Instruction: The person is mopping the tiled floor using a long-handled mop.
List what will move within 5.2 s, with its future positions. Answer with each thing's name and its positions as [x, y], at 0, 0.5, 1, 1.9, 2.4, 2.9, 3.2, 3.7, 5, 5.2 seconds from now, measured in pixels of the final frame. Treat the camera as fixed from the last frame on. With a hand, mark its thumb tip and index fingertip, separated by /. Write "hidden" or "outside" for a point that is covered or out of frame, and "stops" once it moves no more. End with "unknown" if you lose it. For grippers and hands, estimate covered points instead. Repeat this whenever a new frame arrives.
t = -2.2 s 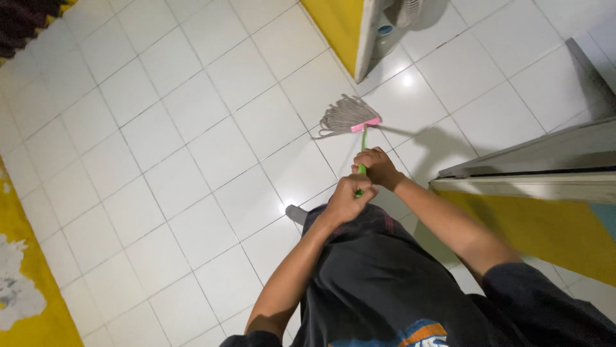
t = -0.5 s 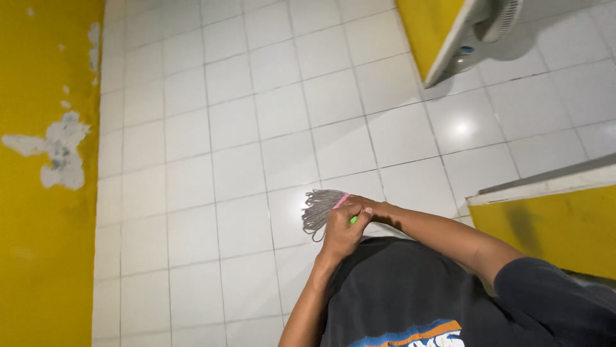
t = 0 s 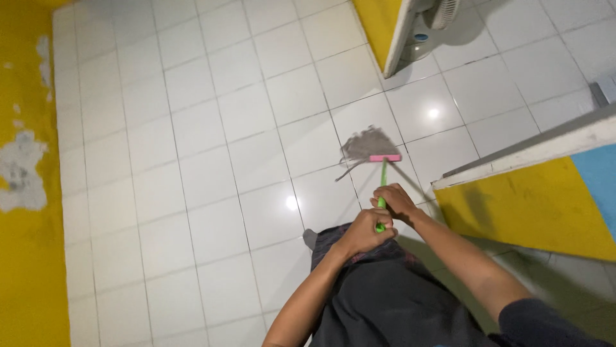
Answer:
string mop with green handle and pink head: [384, 160] [390, 195] [301, 285] outside [388, 323] outside outside outside outside outside
left hand: [393, 232]/[383, 233] [352, 233]/[356, 256] [296, 341]/outside outside outside outside outside outside outside outside
right hand: [372, 201]/[383, 204] [356, 223]/[365, 228] [299, 302]/[306, 301] outside [393, 340]/[390, 330] outside outside outside outside outside

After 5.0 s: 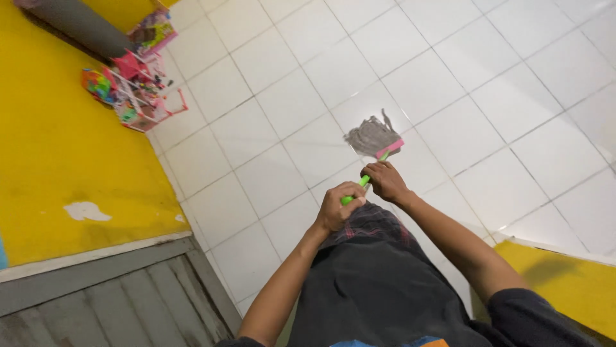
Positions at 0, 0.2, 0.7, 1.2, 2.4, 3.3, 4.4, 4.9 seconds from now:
string mop with green handle and pink head: [387, 151] [423, 153] [391, 204] [320, 272] [378, 287] outside [389, 194] [367, 132]
left hand: [362, 197]/[361, 201] [362, 185]/[369, 198] [302, 225]/[320, 237] outside outside outside [415, 276]/[406, 269] [378, 186]/[376, 180]
right hand: [368, 177]/[364, 175] [387, 185]/[383, 178] [349, 231]/[343, 218] [292, 305]/[287, 297] [380, 296]/[370, 286] outside [389, 225]/[383, 209] [355, 182]/[369, 151]

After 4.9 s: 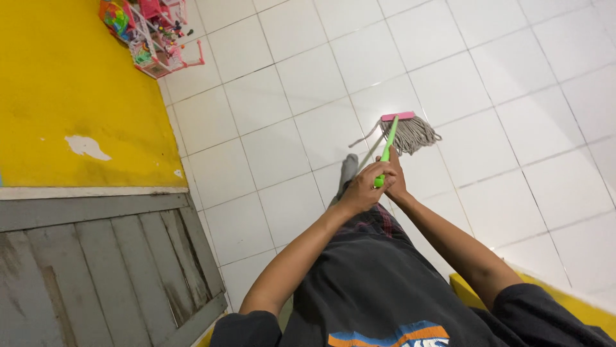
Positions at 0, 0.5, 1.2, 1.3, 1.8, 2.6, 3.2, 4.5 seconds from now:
string mop with green handle and pink head: [395, 123] [360, 49] [186, 98] [155, 105] [167, 54] outside outside outside
left hand: [395, 181]/[394, 175] [322, 96]/[321, 89] [165, 151]/[160, 145] [132, 144]/[128, 138] [172, 63]/[173, 68] outside outside outside
right hand: [368, 173]/[389, 144] [329, 100]/[334, 83] [190, 153]/[195, 151] [172, 157]/[174, 154] [198, 102]/[203, 100] [292, 2]/outside outside outside

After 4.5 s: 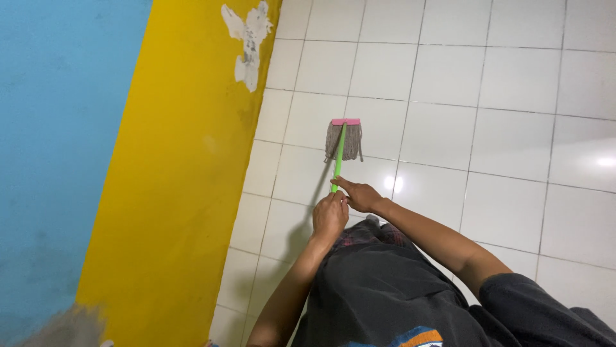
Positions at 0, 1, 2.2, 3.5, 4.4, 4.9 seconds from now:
string mop with green handle and pink head: [344, 130] [325, 3] outside outside outside outside
left hand: [345, 202]/[343, 201] [325, 48]/[322, 39] outside outside outside outside
right hand: [343, 202]/[332, 181] [327, 77]/[321, 59] outside outside outside outside

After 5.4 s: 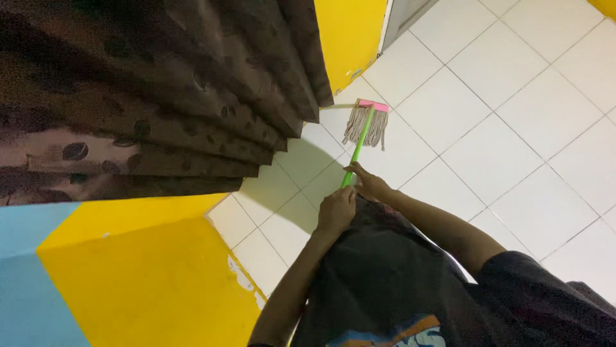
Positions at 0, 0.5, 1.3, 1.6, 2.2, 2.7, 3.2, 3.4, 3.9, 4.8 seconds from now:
string mop with green handle and pink head: [371, 112] [390, 57] [354, 60] [289, 114] [169, 244] [200, 237] [329, 149] [370, 130] [375, 148] [218, 342]
left hand: [354, 194]/[352, 194] [362, 140]/[365, 139] [319, 125]/[327, 135] [274, 168]/[277, 183] [191, 265]/[202, 271] [200, 245]/[205, 251] [324, 198]/[321, 205] [370, 187]/[369, 187] [348, 209]/[347, 227] outside
right hand: [355, 187]/[345, 168] [363, 130]/[358, 124] [338, 121]/[332, 115] [292, 158]/[285, 155] [218, 265]/[209, 264] [237, 242]/[237, 237] [328, 187]/[330, 184] [361, 171]/[363, 169] [347, 191]/[352, 192] [265, 342]/[268, 332]

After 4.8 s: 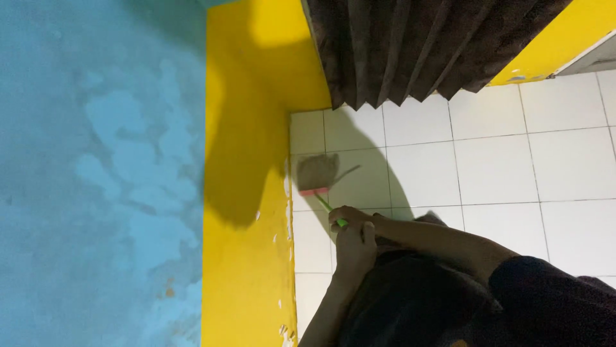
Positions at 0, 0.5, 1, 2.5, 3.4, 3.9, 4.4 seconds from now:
string mop with green handle and pink head: [315, 193] [349, 196] [511, 206] [377, 296] outside outside outside
left hand: [371, 223]/[371, 236] [396, 227]/[388, 234] [528, 258]/[515, 263] outside outside outside outside
right hand: [333, 229]/[339, 224] [358, 223]/[361, 222] [466, 236]/[474, 235] [362, 317]/[368, 308] [407, 334]/[404, 322] outside outside

